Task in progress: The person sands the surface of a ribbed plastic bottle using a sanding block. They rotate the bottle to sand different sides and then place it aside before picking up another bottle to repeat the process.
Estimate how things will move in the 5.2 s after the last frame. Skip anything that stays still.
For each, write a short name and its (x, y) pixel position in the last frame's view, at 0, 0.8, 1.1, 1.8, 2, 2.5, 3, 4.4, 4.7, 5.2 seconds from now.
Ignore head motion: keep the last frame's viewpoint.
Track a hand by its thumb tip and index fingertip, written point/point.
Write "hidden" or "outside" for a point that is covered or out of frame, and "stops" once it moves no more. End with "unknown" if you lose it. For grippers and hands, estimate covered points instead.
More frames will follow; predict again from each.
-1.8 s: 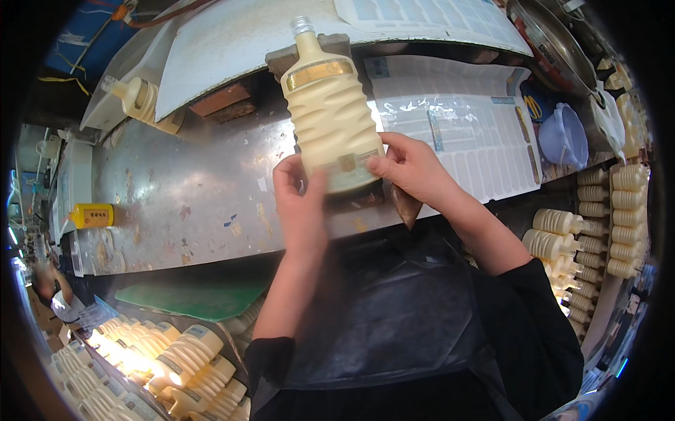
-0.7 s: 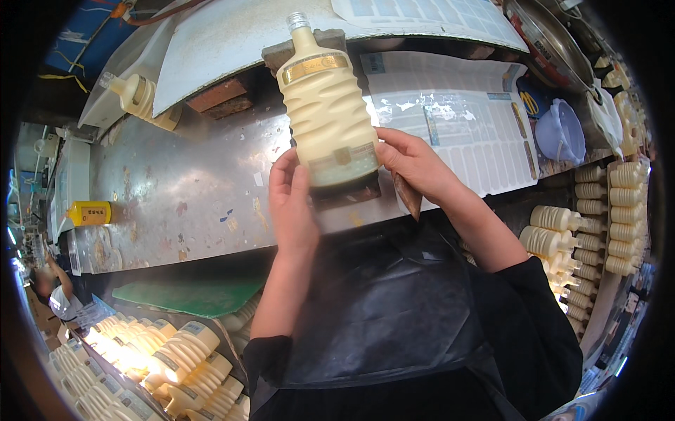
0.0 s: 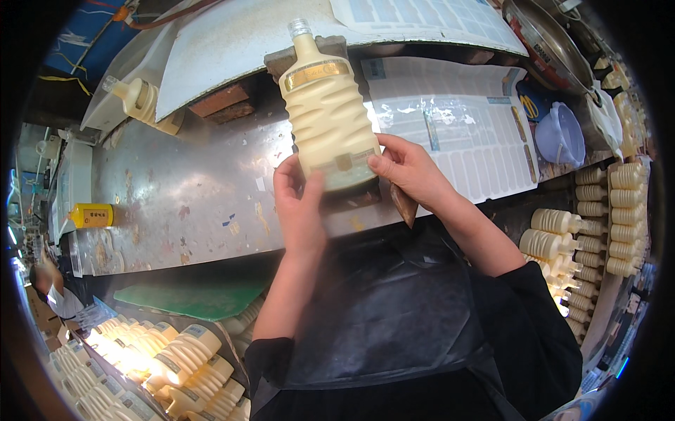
flat brown sanding block: (403, 202) (411, 195) (417, 182) (428, 193) (422, 203) (405, 206) (400, 207) (396, 163) (388, 163) (381, 160)
left hand: (318, 172)/(301, 155) (338, 182)/(303, 154) (352, 183)/(310, 148) (340, 185)/(301, 151) (328, 187)/(295, 153) (302, 176)/(291, 154) (314, 172)/(299, 154) (305, 162)/(295, 143) (340, 187)/(297, 146) (364, 177)/(321, 144)
right hand: (368, 159)/(363, 143) (377, 148)/(373, 138) (394, 128)/(376, 143) (402, 132)/(376, 141) (396, 148)/(369, 144) (371, 160)/(363, 143) (366, 165)/(365, 142) (400, 157)/(401, 138) (396, 158)/(394, 135) (390, 170)/(386, 145)

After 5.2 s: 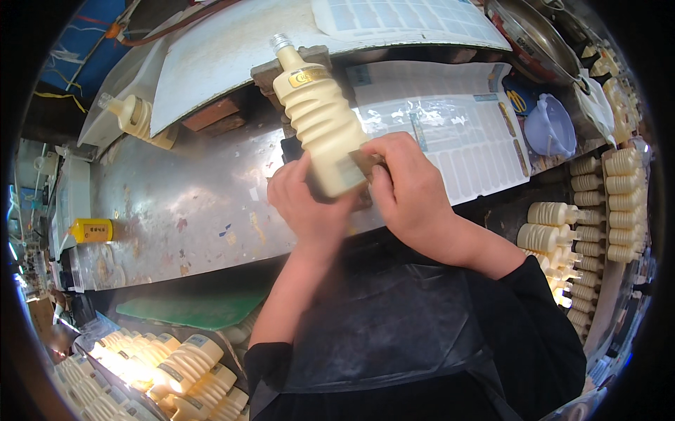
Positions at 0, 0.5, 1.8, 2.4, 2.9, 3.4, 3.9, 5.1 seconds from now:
flat brown sanding block: (366, 164) (373, 158) (344, 173) (345, 171) (347, 168) (350, 164) (353, 161) (368, 181)
left hand: (353, 182)/(309, 153) (355, 178)/(315, 150) (299, 172)/(285, 159) (304, 168)/(284, 156) (298, 167)/(291, 158) (275, 170)/(294, 155) (281, 173)/(284, 153) (339, 183)/(279, 148)
right hand: (376, 174)/(370, 149) (389, 163)/(380, 146) (361, 173)/(354, 151) (373, 175)/(363, 167) (333, 221)/(325, 211) (311, 222)/(307, 212) (351, 163)/(355, 147) (372, 167)/(372, 153)

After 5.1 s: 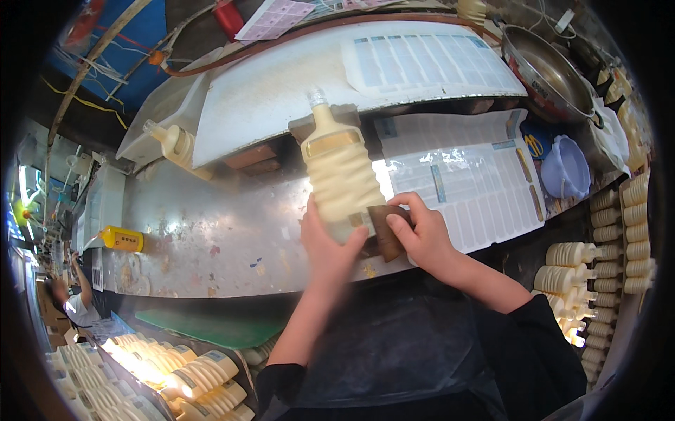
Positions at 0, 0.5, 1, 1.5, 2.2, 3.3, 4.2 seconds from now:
cream ribbed bottle: (342, 172) (345, 186) (338, 192) (331, 208) (164, 194) (168, 182) (165, 188)
flat brown sanding block: (388, 229) (351, 162) (336, 156) (350, 182) (486, 172) hidden hidden
left hand: (362, 229)/(311, 194) (309, 145)/(308, 136) (311, 129)/(319, 124) (283, 169)/(289, 164) (139, 177)/(135, 192) (148, 158)/(138, 170) (144, 164)/(130, 171)
right hand: (393, 217)/(393, 204) (355, 146)/(354, 135) (355, 179)/(343, 161) (349, 173)/(344, 147) (494, 166)/(482, 147) (574, 311)/(579, 314) (565, 298)/(573, 299)

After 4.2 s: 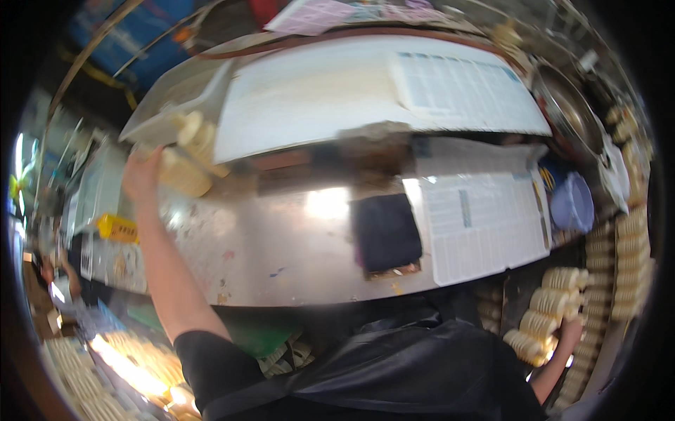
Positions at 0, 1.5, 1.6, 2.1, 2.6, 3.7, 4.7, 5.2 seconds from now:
cream ribbed bottle: (181, 172) (207, 128) stops
cream ribbed bottle: (200, 139) (374, 201) (374, 201) (372, 195) (370, 193) (385, 189) (396, 207) (390, 207)
flat brown sanding block: hidden (475, 237) (487, 246) (481, 270) hidden (499, 297) (447, 200) (450, 189)
blue-gray label strip: (465, 207) (465, 207) (465, 207) (468, 227) (469, 231) (494, 262) (398, 167) (391, 166)
left hand: (163, 143)/(145, 148) (379, 207)/(344, 166) (379, 211)/(343, 172) (386, 223)/(348, 184) (390, 220)/(348, 183) (391, 223)/(354, 187) (372, 166)/(363, 156) (364, 164)/(361, 154)
right hand: (558, 327)/(565, 329) (466, 206)/(465, 194) (478, 214)/(475, 205) (478, 237)/(474, 215) (492, 286)/(495, 248) (502, 267)/(498, 270) (422, 159)/(423, 165) (426, 153)/(422, 156)

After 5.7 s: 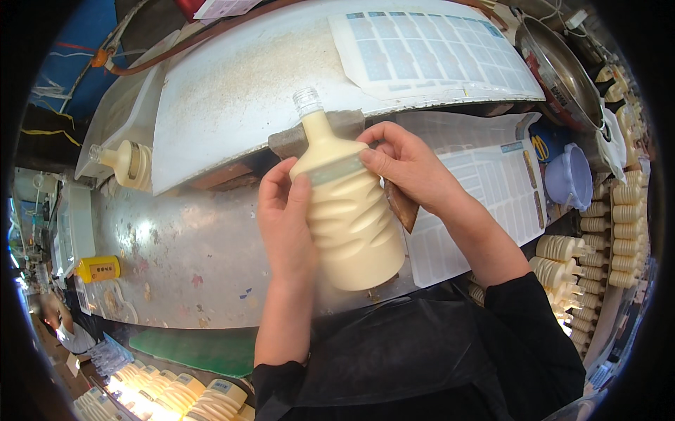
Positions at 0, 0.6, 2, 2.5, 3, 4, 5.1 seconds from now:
flat brown sanding block: (402, 205) (409, 206) (416, 245) (403, 224) (393, 213) (410, 237) (402, 207)
blue-gray label strip: (335, 169) (340, 169) (333, 170) (333, 170) (326, 176) (316, 178) (330, 174)
left hand: (301, 176)/(295, 161) (310, 181)/(300, 161) (321, 210)/(295, 171) (302, 203)/(280, 171) (290, 182)/(286, 169) (293, 199)/(280, 173) (289, 177)/(293, 164)
right hand: (361, 153)/(359, 146) (366, 152)/(365, 142) (393, 187)/(367, 159) (374, 165)/(363, 153) (350, 163)/(355, 152) (383, 173)/(368, 163) (358, 154)/(362, 151)

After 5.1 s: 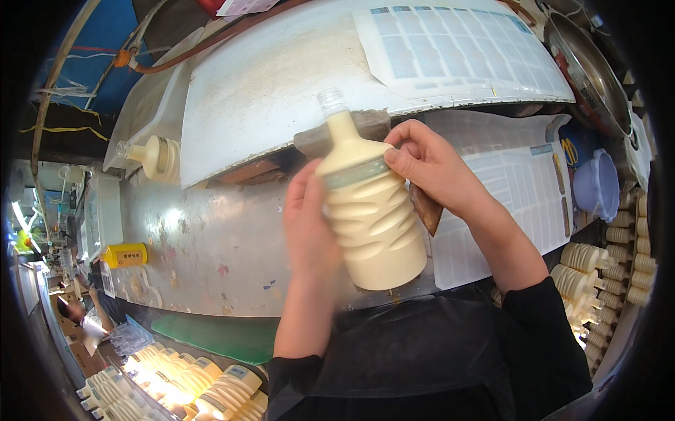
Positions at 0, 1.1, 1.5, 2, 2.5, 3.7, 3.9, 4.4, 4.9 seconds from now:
flat brown sanding block: (426, 209) (411, 164) (393, 163) (362, 162) (389, 125) (369, 124) (389, 122) (379, 120) hidden
blue-gray label strip: (354, 174) (361, 172) (368, 167) (363, 169) (359, 172) (356, 173) (356, 173) (356, 173) hidden
left hand: (314, 175)/(320, 162) (322, 176)/(322, 161) (300, 176)/(325, 158) (289, 180)/(325, 159) (330, 176)/(325, 161) (308, 174)/(332, 158) (341, 174)/(327, 157) (317, 176)/(323, 161) (311, 172)/(322, 158)
right hand: (383, 154)/(388, 150) (414, 159)/(417, 129) (372, 224)/(365, 211) (350, 173)/(347, 147) (395, 121)/(395, 93) (376, 123)/(372, 94) (397, 120)/(394, 91) (390, 116)/(386, 87) (319, 152)/(316, 129)

